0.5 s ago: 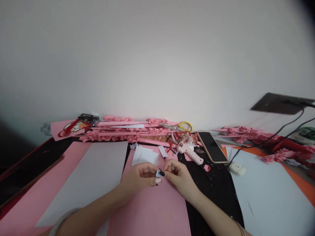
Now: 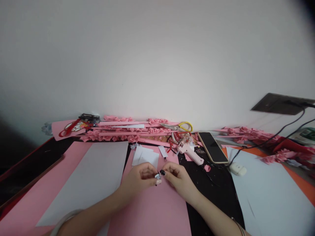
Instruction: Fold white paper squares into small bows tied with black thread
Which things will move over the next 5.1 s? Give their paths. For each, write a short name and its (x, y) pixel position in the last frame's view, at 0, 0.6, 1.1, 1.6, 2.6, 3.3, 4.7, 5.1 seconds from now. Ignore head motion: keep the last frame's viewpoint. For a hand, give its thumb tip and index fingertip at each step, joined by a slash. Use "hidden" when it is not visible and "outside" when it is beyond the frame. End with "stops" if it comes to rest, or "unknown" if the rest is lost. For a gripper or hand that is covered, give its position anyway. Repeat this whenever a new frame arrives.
small folded white paper bow: (158, 176) (157, 180) (158, 181) (159, 182) (158, 175) (158, 173) (157, 182) (158, 186)
left hand: (160, 181)/(157, 176) (160, 184)/(156, 181) (160, 186)/(156, 183) (159, 186)/(157, 184) (160, 178)/(158, 173) (159, 175)/(158, 171) (159, 187)/(157, 182) (159, 189)/(157, 186)
right hand: (161, 171)/(163, 176) (161, 176)/(165, 179) (157, 176)/(166, 179) (157, 177)/(165, 180) (165, 166)/(170, 174) (162, 173)/(164, 173) (160, 180)/(165, 182) (158, 182)/(166, 183)

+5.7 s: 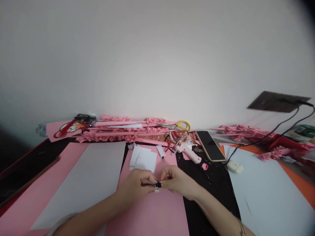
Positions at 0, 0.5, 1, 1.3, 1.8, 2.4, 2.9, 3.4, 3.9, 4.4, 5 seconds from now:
small folded white paper bow: (157, 187) (158, 188) (158, 182) (157, 178) (156, 164) (148, 154) (144, 152) (134, 144) (146, 149) stops
left hand: (158, 191)/(157, 189) (159, 193)/(157, 189) (159, 188)/(156, 182) (159, 182)/(158, 178) (149, 160)/(154, 160) (144, 156)/(146, 151) (142, 153)/(143, 148) (132, 144)/(133, 140) (136, 146)/(135, 143) (135, 145)/(135, 143) (141, 156)/(144, 155)
right hand: (156, 185)/(165, 183) (159, 185)/(166, 183) (161, 176)/(167, 178) (159, 174)/(165, 177) (166, 160)/(169, 168) (167, 159)/(166, 167) (167, 159)/(166, 168) (167, 160)/(167, 168) (162, 174)/(155, 165) (159, 169)/(150, 164) (169, 163)/(168, 169)

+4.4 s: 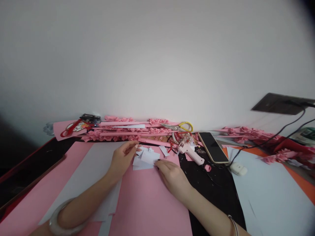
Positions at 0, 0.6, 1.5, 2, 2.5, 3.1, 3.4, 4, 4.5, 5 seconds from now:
white paper square: (151, 158) (157, 160) (156, 169) (158, 174) (159, 175) (164, 157) (159, 159) (159, 167) (157, 162) (155, 165)
white paper square: hidden hidden hidden hidden (156, 188) (146, 157) (148, 154) stops
left hand: (138, 145)/(139, 143) (145, 156)/(147, 155) (157, 174)/(155, 185) (155, 172)/(155, 191) (161, 185)/(157, 190) (145, 157)/(138, 173) (154, 163)/(155, 174) (158, 169)/(164, 170) (157, 169)/(163, 171) (158, 173)/(163, 165)
right hand: (161, 169)/(153, 164) (172, 163)/(171, 169) (156, 189)/(163, 184) (157, 189)/(159, 189) (157, 184)/(154, 190) (173, 161)/(171, 169) (167, 166)/(165, 174) (170, 166)/(163, 156) (172, 171)/(159, 159) (170, 173)/(155, 163)

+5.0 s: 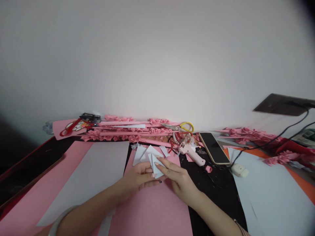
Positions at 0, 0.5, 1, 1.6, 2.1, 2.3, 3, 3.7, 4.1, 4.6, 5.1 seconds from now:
white paper square: (157, 167) (161, 168) (160, 163) (158, 165) (157, 167) (157, 167) (156, 167) (155, 168) (163, 179) stops
left hand: (159, 174)/(164, 166) (160, 179)/(166, 171) (159, 171)/(163, 165) (160, 172)/(165, 162) (158, 173)/(165, 166) (159, 172)/(165, 167) (158, 174)/(165, 169) (159, 175)/(164, 170) (159, 183)/(167, 176) (159, 186)/(164, 163) (160, 184)/(155, 188)
right hand: (171, 174)/(156, 164) (170, 167)/(163, 156) (173, 168)/(164, 155) (172, 173)/(157, 161) (169, 174)/(155, 165) (169, 175)/(154, 165) (167, 176)/(153, 167) (167, 179)/(152, 170) (166, 175)/(163, 169) (162, 180)/(161, 185) (160, 178)/(163, 183)

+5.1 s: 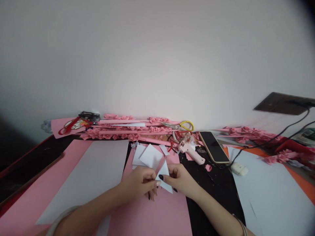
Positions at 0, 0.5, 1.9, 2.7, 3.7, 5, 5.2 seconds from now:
white paper square: (164, 177) (161, 173) (163, 192) (159, 164) (164, 174) (161, 172) (159, 173)
left hand: (160, 182)/(155, 187) (157, 176)/(151, 181) (159, 192)/(151, 193) (155, 168)/(148, 174) (161, 188)/(161, 195) (158, 174)/(156, 180) (156, 168)/(155, 174)
right hand: (159, 177)/(163, 182) (162, 172)/(166, 184) (165, 167)/(172, 183) (162, 173)/(173, 185) (166, 175)/(162, 173) (164, 170)/(164, 165) (163, 169)/(163, 165)

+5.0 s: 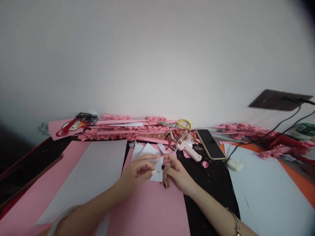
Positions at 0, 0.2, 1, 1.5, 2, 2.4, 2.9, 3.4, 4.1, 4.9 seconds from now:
white paper square: (158, 170) (157, 170) (157, 167) (159, 169) (159, 167) (158, 166) (163, 163) (162, 161) (158, 164) (163, 160)
left hand: (155, 171)/(154, 177) (153, 165)/(152, 172) (154, 167)/(157, 172) (156, 166)/(162, 171) (160, 175)/(165, 170) (160, 174)/(166, 166) (159, 171)/(165, 164) (159, 172)/(164, 169) (159, 170)/(164, 166) (159, 171)/(163, 173)
right hand: (162, 167)/(162, 163) (161, 167)/(161, 162) (161, 165)/(162, 164) (162, 165)/(159, 168) (168, 168)/(158, 158) (166, 173)/(155, 156) (166, 164)/(161, 153) (167, 164)/(163, 157) (168, 170)/(157, 159) (166, 162)/(163, 156)

